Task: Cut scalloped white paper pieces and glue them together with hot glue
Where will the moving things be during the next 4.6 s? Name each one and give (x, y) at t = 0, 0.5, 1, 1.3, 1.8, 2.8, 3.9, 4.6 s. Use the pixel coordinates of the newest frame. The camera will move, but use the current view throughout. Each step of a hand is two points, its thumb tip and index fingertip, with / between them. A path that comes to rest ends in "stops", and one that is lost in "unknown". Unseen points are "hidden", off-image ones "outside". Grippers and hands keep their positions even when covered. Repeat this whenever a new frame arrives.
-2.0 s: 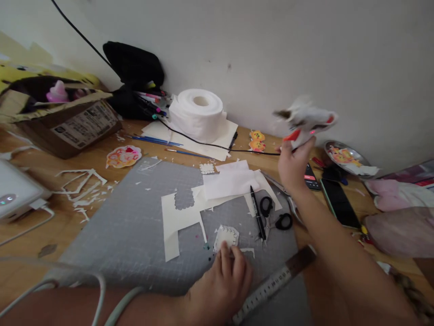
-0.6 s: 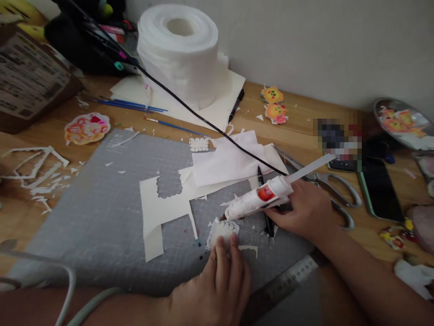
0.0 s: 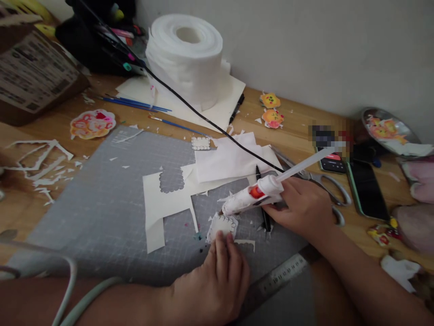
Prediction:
white hot glue gun: (256, 194) (256, 196) (258, 196) (260, 196) (262, 196) (266, 196) (285, 119) (274, 128)
left hand: (239, 277)/(241, 252) (238, 278)/(241, 254) (239, 278)/(241, 254) (238, 277)/(241, 253) (238, 278)/(240, 254) (238, 278)/(241, 253) (233, 267)/(238, 255) (237, 272)/(239, 254)
right hand: (263, 196)/(268, 188) (267, 194)/(271, 193) (267, 193)/(271, 191) (267, 194)/(272, 189) (272, 193)/(275, 190) (277, 190)/(279, 189) (279, 137)/(284, 137) (273, 199)/(269, 187)

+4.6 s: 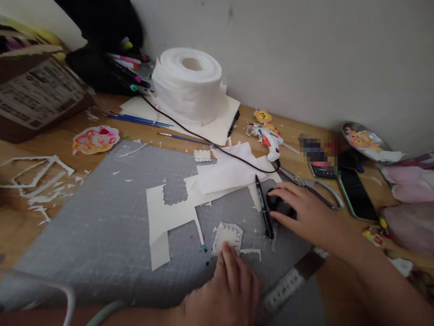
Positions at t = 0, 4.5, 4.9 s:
steel ruler: (288, 285) (298, 235) (298, 235)
right hand: (274, 206)/(270, 195) (262, 236)/(250, 214) (261, 237)/(249, 215)

